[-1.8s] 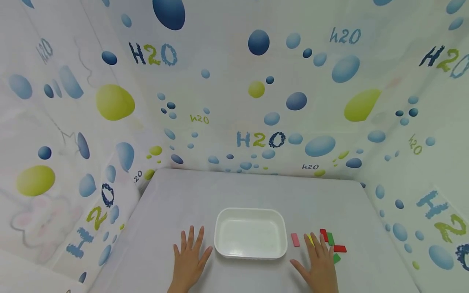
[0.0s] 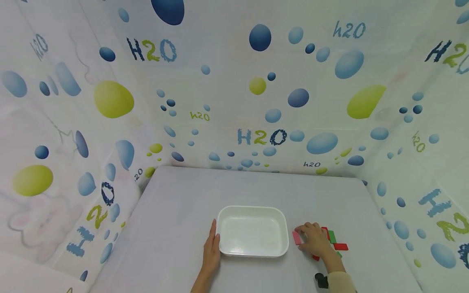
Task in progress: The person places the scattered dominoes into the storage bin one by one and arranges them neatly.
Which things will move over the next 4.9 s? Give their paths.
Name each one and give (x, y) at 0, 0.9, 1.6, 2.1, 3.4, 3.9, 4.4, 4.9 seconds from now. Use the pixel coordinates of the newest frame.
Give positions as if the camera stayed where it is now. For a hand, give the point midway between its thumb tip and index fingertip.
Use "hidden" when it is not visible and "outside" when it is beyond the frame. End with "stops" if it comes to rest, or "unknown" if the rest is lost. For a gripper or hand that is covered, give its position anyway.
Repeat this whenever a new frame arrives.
pink domino: (297, 238) (297, 233) (304, 215) (290, 211) (246, 220) (235, 223) (228, 229) (227, 232)
right hand: (291, 239) (291, 233) (299, 216) (285, 210) (241, 220) (231, 224) (224, 229) (223, 232)

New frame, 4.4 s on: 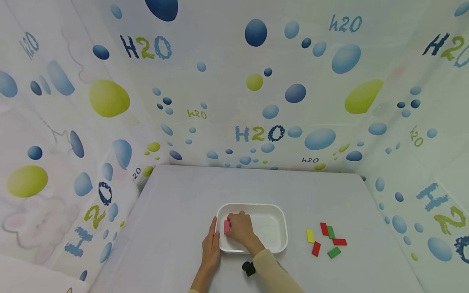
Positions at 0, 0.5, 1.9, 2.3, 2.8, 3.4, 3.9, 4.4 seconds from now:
right hand: (223, 227) (223, 230) (220, 230) (227, 224) (244, 213) (279, 212) (298, 221) (311, 237)

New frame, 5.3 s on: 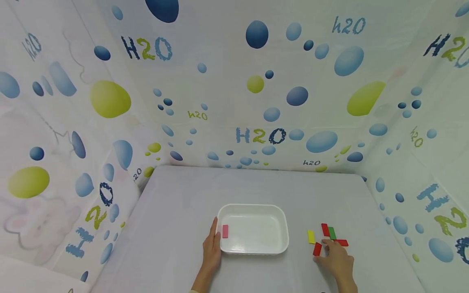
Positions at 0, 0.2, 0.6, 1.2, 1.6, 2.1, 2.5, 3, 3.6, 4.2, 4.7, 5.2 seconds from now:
red domino: (317, 250) (317, 250) (317, 250) (317, 249) (317, 248) (321, 245) (323, 238) (321, 233) (317, 227) (302, 221) (280, 216) (264, 215)
right hand: (313, 250) (313, 251) (312, 250) (311, 250) (311, 250) (315, 246) (317, 240) (315, 234) (311, 228) (295, 222) (274, 216) (257, 216)

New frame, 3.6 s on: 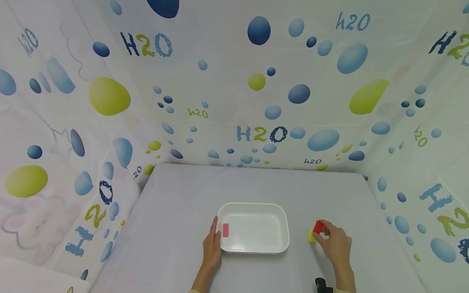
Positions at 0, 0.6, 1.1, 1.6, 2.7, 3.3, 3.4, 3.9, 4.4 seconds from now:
red domino: (318, 227) (303, 220) (281, 215) (265, 214) (235, 225) (232, 229) stops
right hand: (312, 228) (296, 221) (275, 215) (257, 215) (228, 225) (226, 229) stops

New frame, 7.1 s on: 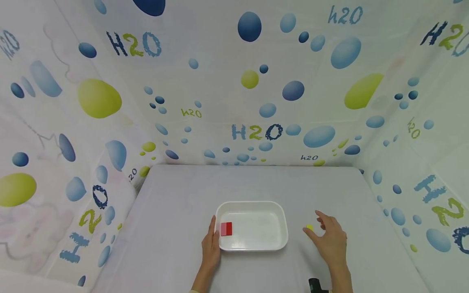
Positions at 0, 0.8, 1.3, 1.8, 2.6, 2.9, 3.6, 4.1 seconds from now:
right hand: (305, 221) (333, 240) (330, 248) (330, 249) (328, 248) (329, 249) (334, 250) (336, 240)

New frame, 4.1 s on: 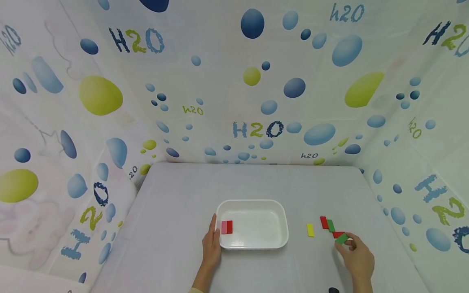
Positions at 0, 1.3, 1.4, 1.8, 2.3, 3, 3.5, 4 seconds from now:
green domino: (341, 239) (317, 211) (314, 209) (303, 204) (288, 203) (265, 206) (251, 212) (242, 217)
right hand: (336, 239) (311, 211) (308, 209) (296, 204) (282, 203) (260, 207) (245, 212) (236, 218)

